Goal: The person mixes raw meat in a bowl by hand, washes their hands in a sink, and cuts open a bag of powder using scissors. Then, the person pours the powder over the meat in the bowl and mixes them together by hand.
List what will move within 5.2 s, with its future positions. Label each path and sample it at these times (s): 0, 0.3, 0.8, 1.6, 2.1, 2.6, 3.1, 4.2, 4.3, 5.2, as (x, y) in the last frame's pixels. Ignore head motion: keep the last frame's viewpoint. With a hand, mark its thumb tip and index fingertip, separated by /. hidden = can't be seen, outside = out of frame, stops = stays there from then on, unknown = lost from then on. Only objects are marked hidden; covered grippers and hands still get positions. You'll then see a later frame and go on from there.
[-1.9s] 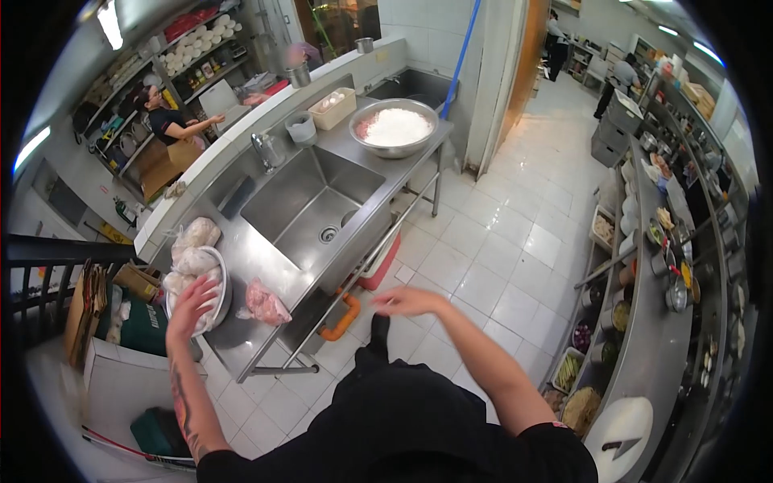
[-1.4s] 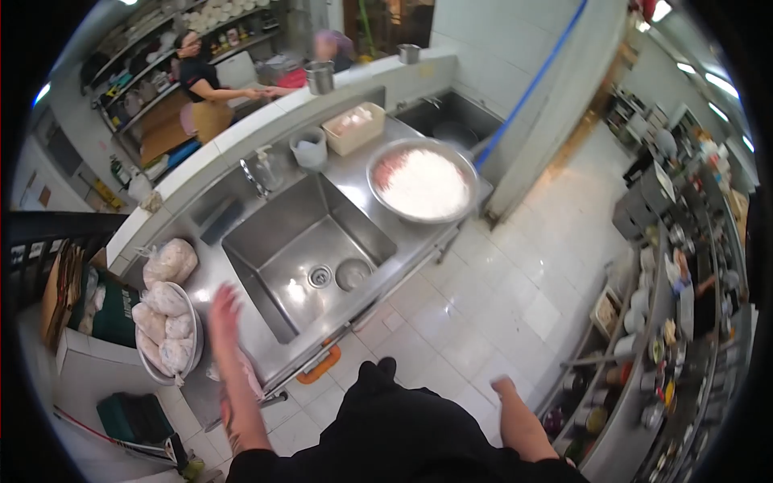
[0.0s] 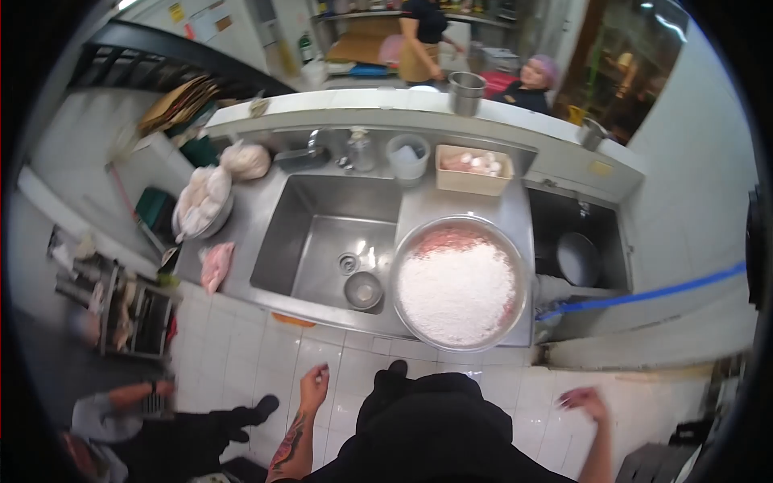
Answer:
raw meat with white powder: (457, 285) (457, 285) (457, 285) (457, 285) (457, 285) (457, 285) (457, 285) (460, 268) (460, 271) (450, 286)
left hand: (326, 370)/(325, 363) (291, 466)/(291, 464) outside outside outside outside (433, 311)/(414, 305) (438, 249)/(454, 262) (445, 252)/(455, 266) (466, 332)/(463, 315)
right hand: (572, 392)/(565, 396) (590, 144)/(581, 142) outside (568, 148)/(553, 155) outside (515, 304)/(505, 301) (492, 248)/(492, 233) (456, 291)/(460, 274) (456, 308)/(460, 283) (432, 240)/(435, 249)

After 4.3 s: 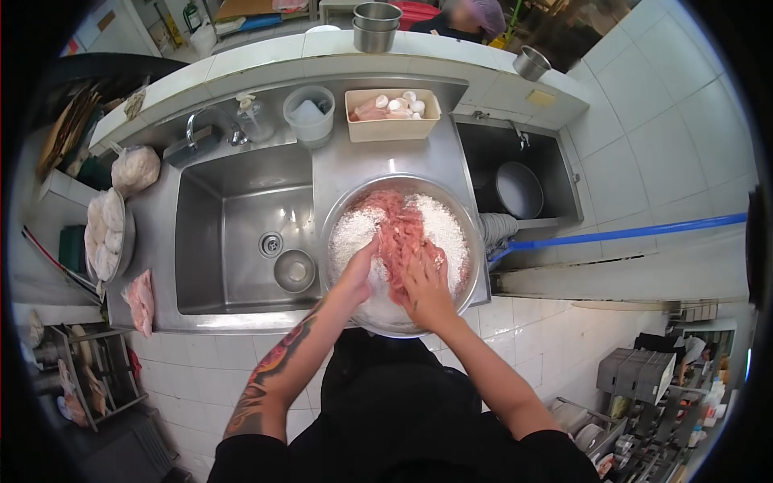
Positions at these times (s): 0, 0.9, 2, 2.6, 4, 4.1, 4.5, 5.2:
left hand: (378, 231)/(391, 239) (421, 308)/(413, 290) (403, 215)/(386, 206) (406, 248)/(391, 237) (404, 264)/(391, 233) (414, 268)/(405, 237) (384, 244)/(374, 235) (431, 265)/(418, 234)
right hand: (405, 292)/(404, 263) (357, 208)/(363, 216) (411, 288)/(405, 276) (411, 229)/(392, 229) (414, 218)/(395, 221) (417, 222)/(399, 225) (445, 230)/(451, 218) (414, 218)/(400, 226)

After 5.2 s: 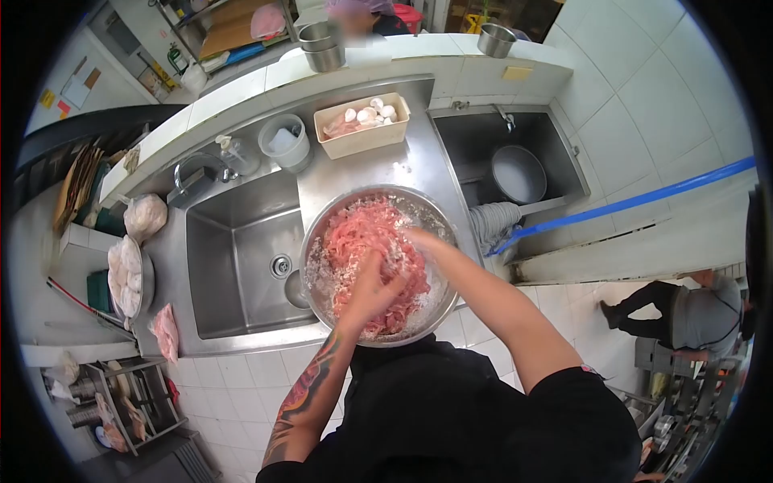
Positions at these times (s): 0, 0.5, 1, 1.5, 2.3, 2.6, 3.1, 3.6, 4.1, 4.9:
raw meat with white powder: (376, 262) (377, 261) (376, 264) (373, 264) (375, 247) (373, 249) (375, 246) (379, 246) (380, 249) (373, 250)
left hand: (403, 270)/(388, 241) (383, 267)/(371, 244) (360, 288)/(345, 260) (355, 275)/(367, 254) (354, 241)/(350, 228) (356, 250)/(353, 229) (377, 290)/(347, 251) (384, 276)/(370, 253) (339, 260)/(337, 254) (371, 283)/(357, 251)
right hand: (396, 224)/(386, 233) (396, 288)/(390, 250) (390, 253)/(386, 250) (373, 223)/(372, 208) (402, 267)/(409, 255) (400, 231)/(404, 224) (397, 192)/(394, 199) (376, 216)/(376, 216) (375, 292)/(366, 262) (368, 187)/(373, 200)

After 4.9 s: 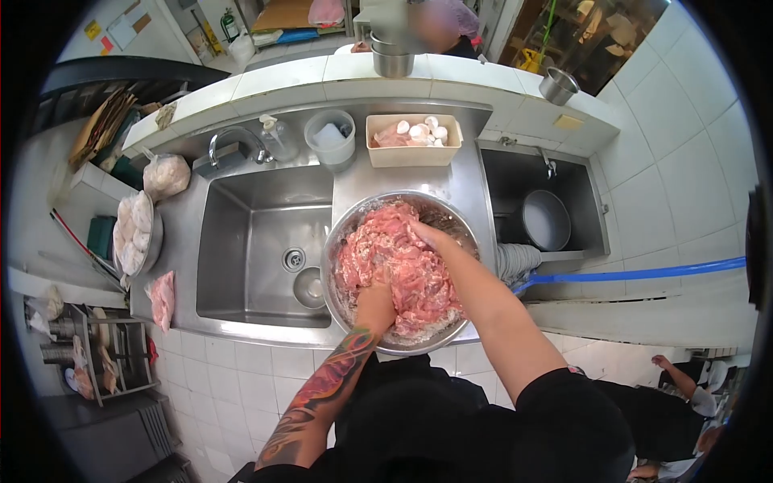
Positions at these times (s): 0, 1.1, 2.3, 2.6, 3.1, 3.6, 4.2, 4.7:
raw meat with white powder: (397, 268) (409, 271) (405, 269) (399, 270) (402, 276) (417, 280) (411, 278) (408, 278)
left hand: (389, 301)/(382, 267) (406, 322)/(404, 291) (449, 319)/(455, 310) (411, 325)/(418, 319) (401, 310)/(420, 297) (408, 269)/(409, 242) (399, 303)/(393, 283) (392, 312)/(386, 292)
right hand: (406, 205)/(406, 217) (432, 307)/(418, 278) (453, 261)/(450, 251) (455, 275)/(452, 263) (442, 271)/(445, 271) (413, 291)/(406, 281) (481, 271)/(486, 267) (478, 287)/(478, 282)

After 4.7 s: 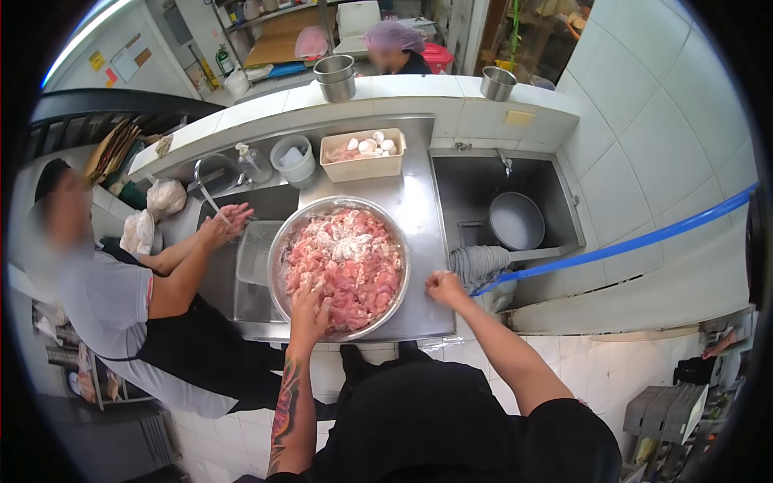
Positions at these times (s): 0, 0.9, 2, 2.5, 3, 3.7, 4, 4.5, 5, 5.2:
large steel mixing bowl: (338, 268) (338, 268) (327, 264) (337, 269) (318, 263) (326, 266) (332, 267) (339, 271) (318, 267) (318, 266)
raw meat with white powder: (342, 267) (337, 269) (325, 264) (337, 271) (318, 259) (327, 267) (333, 270) (340, 272) (323, 256) (322, 260)
left hand: (329, 297)/(323, 280) (297, 274)/(299, 269) (312, 262)/(317, 255) (332, 290)/(300, 269) (331, 285)/(315, 235) (317, 277)/(305, 255) (319, 303)/(291, 260) (351, 312)/(317, 270) (308, 256)/(304, 236) (307, 248)/(303, 236)
right hand: (430, 284)/(430, 279) (370, 247)/(381, 234) (323, 271)/(329, 252) (362, 240)/(360, 250) (319, 260)/(320, 251) (362, 278)/(357, 272) (362, 248)/(373, 232) (363, 263)/(354, 269) (330, 247)/(330, 221) (335, 246)/(337, 216)

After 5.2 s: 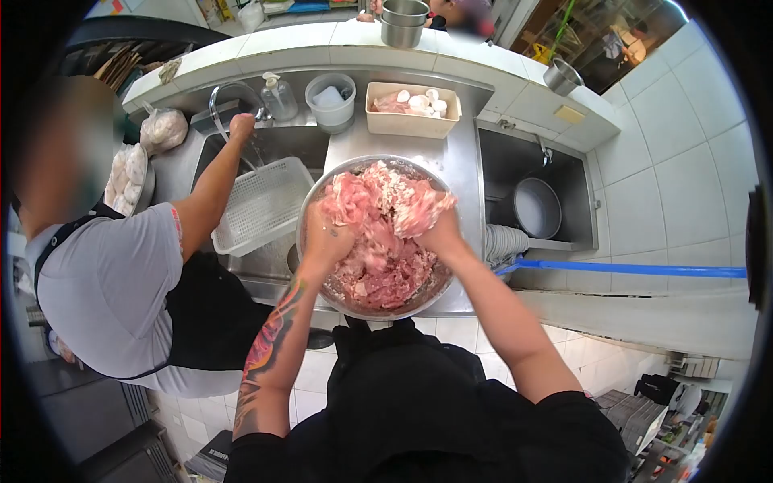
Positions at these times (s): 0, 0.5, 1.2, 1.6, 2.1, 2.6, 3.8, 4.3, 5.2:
large steel mixing bowl: (378, 238) (378, 236) (379, 237) (382, 241) (378, 237) (379, 237) (383, 239) (422, 243) (428, 244)
raw meat with white powder: (382, 231) (381, 240) (380, 233) (388, 229) (380, 240) (376, 240) (380, 240) (421, 242) (426, 244)
left hand: (367, 214)/(363, 199) (353, 240)/(359, 216) (384, 271)/(374, 218) (375, 230)/(374, 191) (383, 235)/(372, 205) (367, 274)/(349, 224) (354, 257)/(354, 221) (401, 254)/(383, 230) (409, 204)/(392, 208)
right hand: (398, 216)/(405, 181) (421, 221)/(422, 209) (397, 245)/(387, 244) (391, 221)/(394, 191) (409, 253)/(408, 246) (404, 228)/(416, 206) (424, 255)/(423, 231) (467, 265)/(454, 245) (473, 236)/(441, 236)

